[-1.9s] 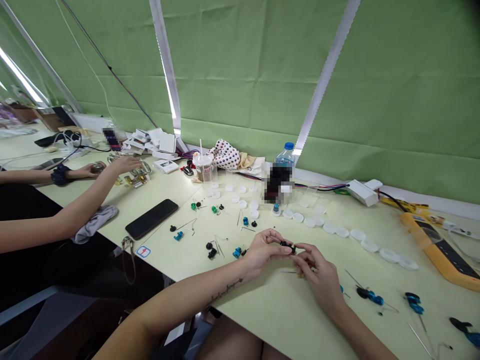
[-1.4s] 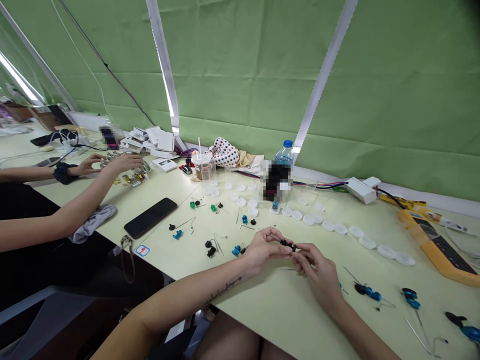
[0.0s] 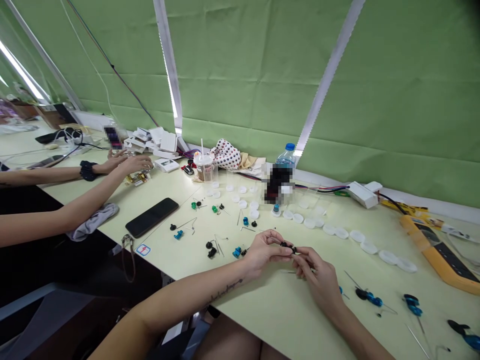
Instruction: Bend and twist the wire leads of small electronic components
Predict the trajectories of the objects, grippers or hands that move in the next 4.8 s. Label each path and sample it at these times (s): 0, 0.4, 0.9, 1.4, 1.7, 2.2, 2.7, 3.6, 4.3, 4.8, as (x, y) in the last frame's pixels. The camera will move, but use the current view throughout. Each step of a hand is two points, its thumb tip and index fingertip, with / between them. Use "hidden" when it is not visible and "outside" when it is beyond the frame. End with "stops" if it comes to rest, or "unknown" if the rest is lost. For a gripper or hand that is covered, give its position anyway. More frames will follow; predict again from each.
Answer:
left hand: (292, 251)/(282, 243) (292, 251)/(282, 243) (292, 252)/(283, 243) (292, 252)/(283, 243) (292, 252)/(283, 243) (291, 252)/(283, 243) (290, 249)/(282, 242) (294, 255)/(285, 247) (281, 225)/(282, 235) (282, 225)/(283, 234)

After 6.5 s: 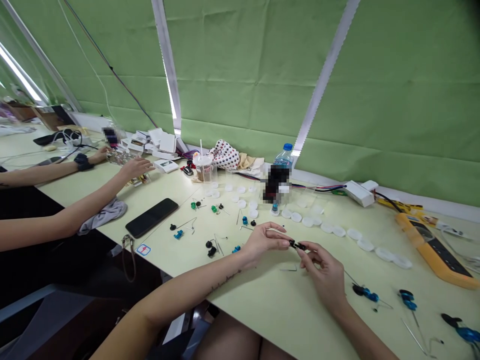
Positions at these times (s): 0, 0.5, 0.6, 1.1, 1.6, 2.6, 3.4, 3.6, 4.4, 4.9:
left hand: (290, 244)/(286, 233) (293, 247)/(293, 245) (294, 248)/(295, 247) (294, 248)/(296, 251) (294, 250)/(295, 249) (289, 243)/(292, 242) stops

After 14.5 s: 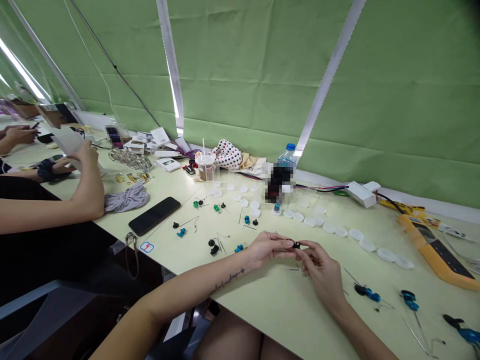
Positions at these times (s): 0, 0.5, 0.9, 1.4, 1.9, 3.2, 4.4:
small black component with wire leads: (296, 244) (297, 244) (296, 245) (297, 245) (297, 244) (292, 244) (312, 264)
left hand: (293, 244)/(294, 244) (292, 245)/(294, 243) (293, 244)/(294, 244) (293, 245)/(294, 244) (294, 244)/(294, 244) (295, 240)/(291, 241) (300, 225)/(304, 226)
right hand: (300, 252)/(299, 246) (300, 252)/(299, 246) (299, 252)/(299, 247) (300, 252)/(299, 248) (299, 252)/(299, 248) (304, 250)/(299, 243) (317, 244)/(310, 243)

